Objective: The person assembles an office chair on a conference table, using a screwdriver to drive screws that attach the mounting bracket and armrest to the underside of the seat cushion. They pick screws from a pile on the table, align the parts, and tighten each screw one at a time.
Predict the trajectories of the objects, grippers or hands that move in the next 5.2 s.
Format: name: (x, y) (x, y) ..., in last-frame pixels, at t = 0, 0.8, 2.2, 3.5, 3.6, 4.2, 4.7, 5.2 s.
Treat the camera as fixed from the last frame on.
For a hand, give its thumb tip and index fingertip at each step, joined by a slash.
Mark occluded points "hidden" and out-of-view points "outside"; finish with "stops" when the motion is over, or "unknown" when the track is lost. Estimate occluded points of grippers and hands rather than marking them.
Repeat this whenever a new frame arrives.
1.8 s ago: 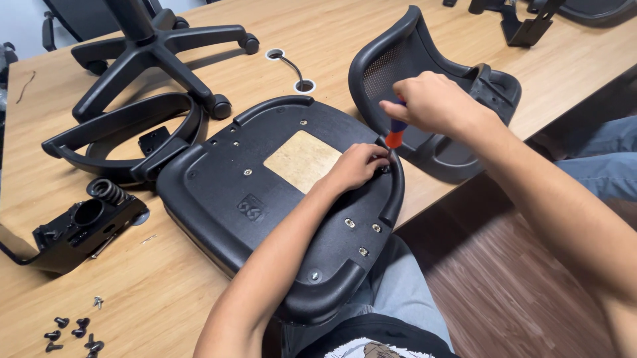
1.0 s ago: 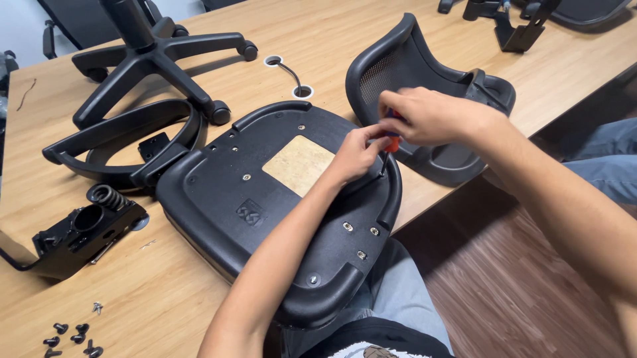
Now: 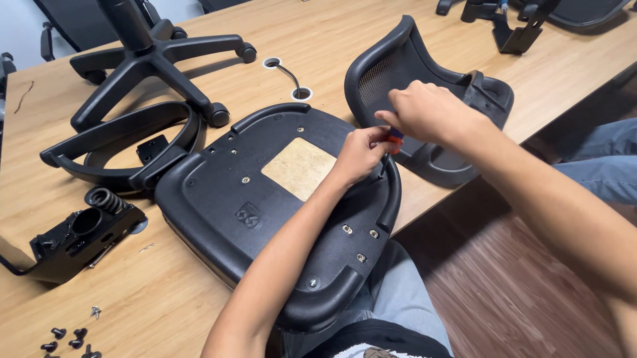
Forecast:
left hand: (394, 144)/(400, 133) (390, 146)/(396, 138) (393, 141)/(403, 131) (394, 146)/(396, 130) (396, 146)/(403, 133) (402, 154)/(392, 132) (392, 159)/(398, 139) (379, 180)/(382, 169)
right hand: (379, 115)/(404, 108) (376, 116)/(399, 109) (389, 134)/(385, 110) (396, 132)/(389, 126) (396, 134)/(385, 126) (389, 140)/(379, 135) (378, 122)/(390, 116) (380, 113)/(407, 101)

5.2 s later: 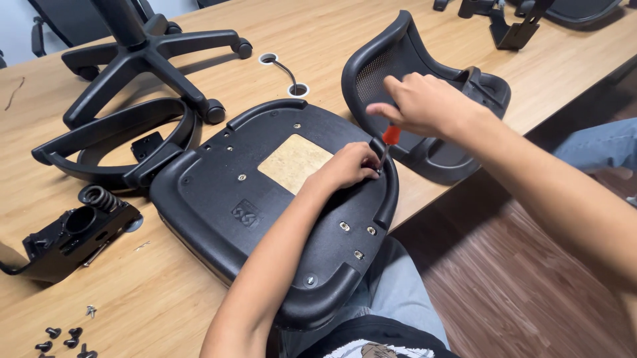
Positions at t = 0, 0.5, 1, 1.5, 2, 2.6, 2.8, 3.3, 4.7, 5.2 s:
blue and orange screwdriver: (391, 134) (389, 134) (385, 131) (386, 131) (380, 130) (379, 114) (369, 98) (262, 119) (75, 262) (168, 183)
small silver screw: (378, 172) (378, 172) (379, 171) (381, 170) (381, 170) (380, 159) (364, 147) hidden hidden (74, 353)
left hand: (374, 176)/(378, 165) (378, 174)/(377, 164) (378, 174)/(377, 164) (377, 172)/(377, 164) (379, 175)/(375, 164) (381, 160)/(377, 154) (366, 149)/(363, 143) (226, 160)/(230, 152) (68, 307)/(69, 301) (190, 217)/(187, 215)
right hand: (374, 109)/(402, 96) (390, 126)/(378, 115) (377, 114)/(380, 102) (366, 102)/(392, 94) (391, 112)/(371, 112) (375, 93)/(367, 83) (367, 70)/(361, 58) (267, 102)/(277, 85) (73, 255)/(68, 242) (158, 158)/(163, 138)

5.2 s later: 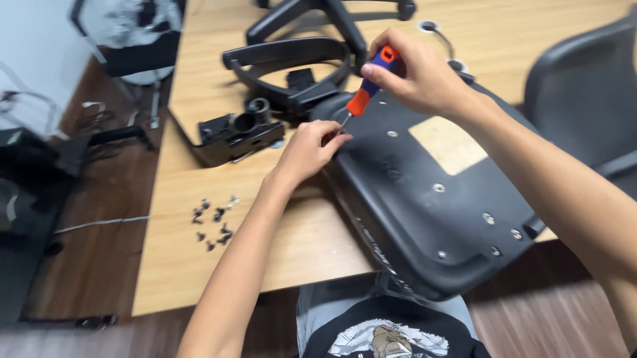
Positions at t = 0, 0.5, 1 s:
blue and orange screwdriver: (360, 99) (489, 156) (478, 191)
left hand: (349, 140)/(342, 138) (464, 222)/(448, 205) (424, 302)/(418, 248)
right hand: (367, 72)/(376, 56) (489, 115)/(502, 108) (475, 154)/(487, 142)

